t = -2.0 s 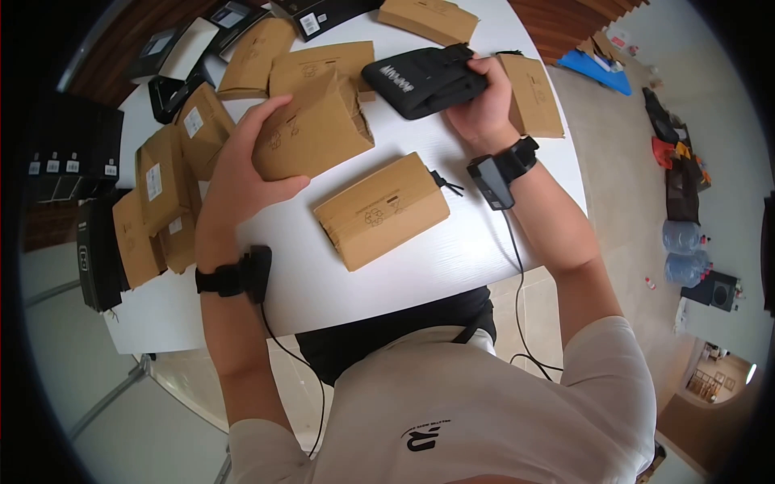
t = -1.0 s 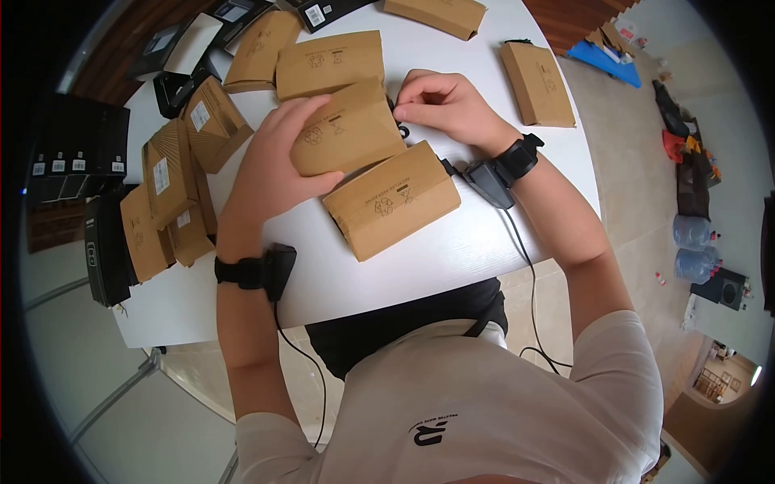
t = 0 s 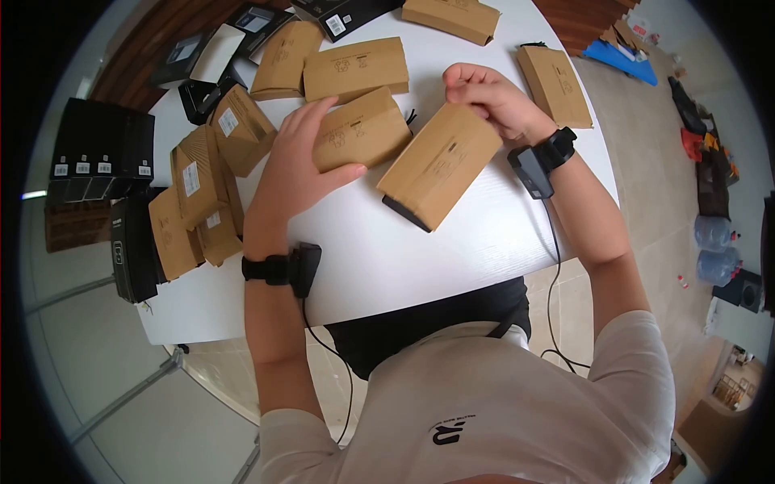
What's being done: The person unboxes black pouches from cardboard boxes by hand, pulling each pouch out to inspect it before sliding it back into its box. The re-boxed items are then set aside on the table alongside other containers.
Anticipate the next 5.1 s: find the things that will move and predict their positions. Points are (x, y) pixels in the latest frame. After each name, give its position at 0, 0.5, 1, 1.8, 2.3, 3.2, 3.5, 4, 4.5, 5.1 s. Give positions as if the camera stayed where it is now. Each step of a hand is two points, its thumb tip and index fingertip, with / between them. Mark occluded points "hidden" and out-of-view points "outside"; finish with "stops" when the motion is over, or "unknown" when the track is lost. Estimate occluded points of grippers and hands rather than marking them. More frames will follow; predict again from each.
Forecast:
brown cardboard box: (360, 132) (368, 155) stops
brown cardboard box: (440, 165) (408, 125) (396, 113) (370, 107) (353, 96) (359, 116) (357, 112) (371, 112) (367, 107) (354, 107)
black fabric pouch: (406, 213) (352, 157) (331, 141) (443, 78) (452, 67) (462, 85) (450, 78) (437, 87) (436, 88) (430, 80)
left hand: (353, 168)/(335, 103) (363, 183)/(326, 81) (357, 169)/(333, 87) (355, 160)/(320, 93) (339, 149)/(299, 86) (339, 162)/(309, 92) (341, 156)/(307, 89) (351, 160)/(319, 92) (351, 158)/(319, 86) (346, 160)/(312, 89)
right hand: (450, 96)/(449, 92) (453, 67)/(451, 67) (457, 72)/(450, 69) (458, 84)/(449, 61) (491, 52)/(468, 41) (495, 57)/(473, 49) (479, 58)/(459, 49) (439, 74)/(421, 70) (431, 81)/(416, 69) (445, 81)/(437, 65)

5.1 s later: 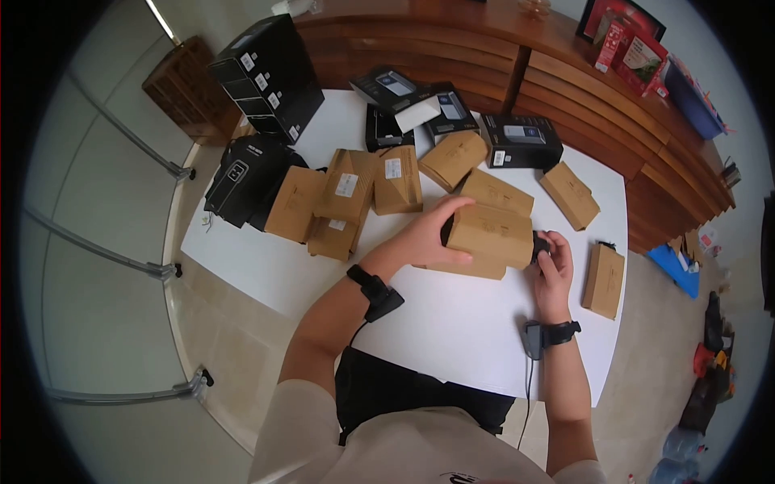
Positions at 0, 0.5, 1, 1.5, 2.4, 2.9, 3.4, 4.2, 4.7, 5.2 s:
brown cardboard box: (470, 267) (470, 267) (470, 267) (470, 267) (481, 248) (490, 262) (488, 258) (491, 254) (490, 253) (486, 244)
brown cardboard box: (490, 235) (501, 242) (501, 253) (527, 264) (512, 309) (509, 315) stops
black fabric pouch: hidden hidden hidden hidden hidden (518, 263) (518, 264) (528, 250) (534, 255) (560, 240)
black fabric pouch: (539, 247) (539, 252) (536, 269) (492, 266) (481, 328) stops
left hand: (465, 262)/(473, 204) (467, 262)/(474, 206) (465, 263)/(479, 206) (458, 273)/(475, 211) (463, 267)/(478, 218) (468, 282)/(491, 240) (467, 276)/(490, 235) (468, 270)/(489, 231) (469, 267)/(487, 228) (466, 262)/(481, 219)
right hand: (544, 250)/(546, 237) (530, 248)/(529, 242) (537, 249)/(529, 243) (563, 252)/(559, 227) (539, 264)/(534, 258) (526, 263)/(522, 260) (523, 271)/(522, 271) (541, 258)/(540, 239) (549, 254)/(545, 238) (590, 251)/(584, 237)

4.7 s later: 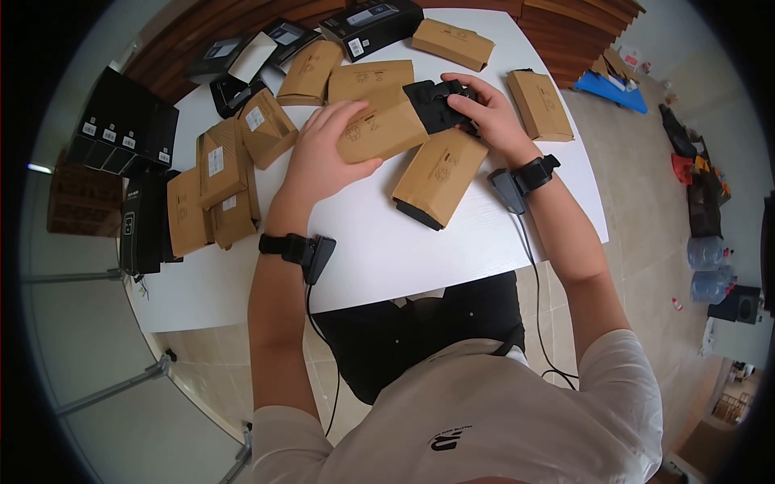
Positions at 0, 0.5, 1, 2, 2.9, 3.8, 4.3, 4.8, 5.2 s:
brown cardboard box: (440, 175) (440, 175) (440, 175) (440, 175) (437, 134) (398, 121) (398, 121) (388, 112) (378, 102)
black fabric pouch: (437, 105) (461, 81) (448, 102) (420, 122) hidden hidden hidden hidden hidden
black fabric pouch: (417, 214) (417, 214) (417, 214) (417, 214) (396, 162) (342, 137) (454, 109) (453, 94) (466, 84)
left hand: (371, 157)/(364, 105) (365, 153)/(353, 100) (370, 166)/(369, 112) (376, 166)/(373, 115) (359, 141)/(352, 105) (377, 158)/(345, 101) (376, 160)/(348, 101) (369, 148)/(337, 94) (361, 139)/(327, 92)
right hand: (451, 94)/(440, 84) (501, 74)/(487, 65) (479, 82)/(463, 69) (435, 132)/(419, 111) (462, 87)/(450, 98) (444, 108)/(431, 106) (458, 102)/(448, 108) (463, 90)/(455, 86) (506, 77)/(492, 77)

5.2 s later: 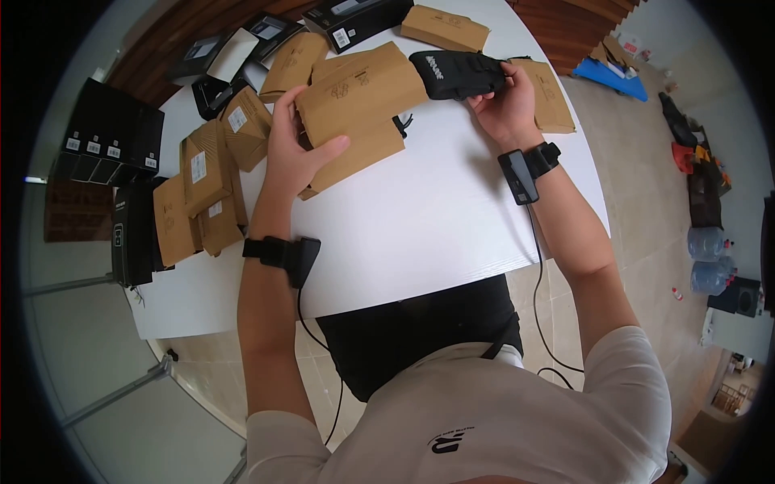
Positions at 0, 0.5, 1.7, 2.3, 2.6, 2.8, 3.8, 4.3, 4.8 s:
brown cardboard box: (360, 98) (367, 99) (402, 112) (434, 164) (430, 177) stops
brown cardboard box: (339, 64) (339, 64) (339, 64) (339, 64) (339, 64) (339, 64) (409, 60) (410, 68) (377, 102)
black fabric pouch: (458, 74) (453, 79) (350, 136) (396, 197) (399, 217) stops
left hand: (345, 137)/(307, 88) (347, 147)/(312, 87) (353, 158)/(334, 91) (348, 144)/(345, 114) (347, 144)/(345, 116) (349, 146)/(347, 116) (352, 146)/(351, 118) (351, 144)/(350, 117) (355, 153)/(309, 78)
right hand: (502, 64)/(487, 65) (486, 64)/(467, 68) (441, 89)/(434, 66) (446, 114)/(440, 116) (432, 106)/(418, 94) (424, 110)/(408, 90) (452, 70)/(433, 68) (449, 79)/(440, 74) (443, 110)/(442, 108)

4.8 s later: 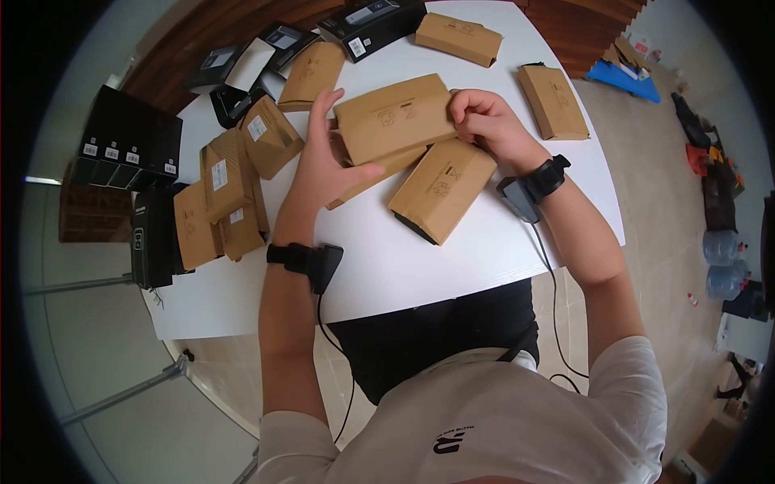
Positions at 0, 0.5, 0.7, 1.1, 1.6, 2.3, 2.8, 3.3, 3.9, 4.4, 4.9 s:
brown cardboard box: (395, 119) (395, 123) (396, 124) (399, 130) (394, 124) (388, 118) (380, 109) (390, 120) (388, 121) (390, 119) (404, 129)
black fabric pouch: hidden (339, 147) (339, 149) (340, 150) (450, 105) (460, 94) (481, 74) (448, 105) (443, 105) (443, 99) (460, 116)
left hand: (374, 163)/(327, 89) (375, 165)/(350, 100) (375, 166)/(351, 101) (378, 172)/(359, 105) (376, 164)/(352, 105) (373, 158)/(345, 102) (364, 148)/(332, 98) (373, 157)/(343, 101) (375, 157)/(343, 100) (376, 158)/(343, 100) (382, 168)/(351, 97)
right hand: (459, 120)/(458, 118) (444, 110)/(430, 106) (441, 113)/(428, 104) (439, 132)/(424, 107) (453, 118)/(442, 98) (474, 80)/(459, 74) (505, 66)/(488, 69) (458, 92)/(446, 86) (445, 111)/(435, 92) (449, 101)/(444, 85) (455, 99)/(442, 101)

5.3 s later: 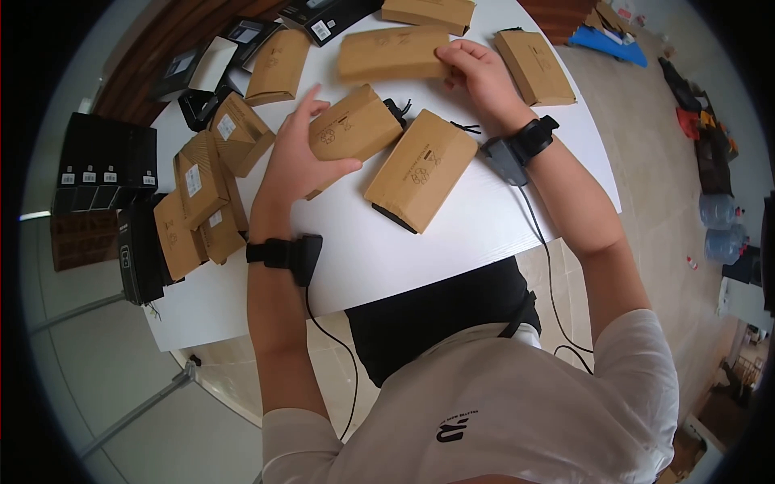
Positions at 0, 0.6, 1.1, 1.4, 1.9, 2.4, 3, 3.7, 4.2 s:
black fabric pouch: (395, 111) (390, 100) (400, 105) (399, 100) (399, 84) (405, 95) (441, 53) (418, 73) (404, 100)
left hand: (352, 159)/(312, 86) (352, 153)/(332, 97) (357, 159)/(343, 101) (356, 160)/(343, 100) unknown
right hand: (439, 50)/(439, 64) (421, 71)/(436, 87) (405, 113)/(403, 104) (407, 112)/(413, 116) (420, 71)/(415, 71) (413, 96)/(400, 77) (494, 37)/(471, 28) (458, 50)/(440, 41) (410, 103)/(398, 92)

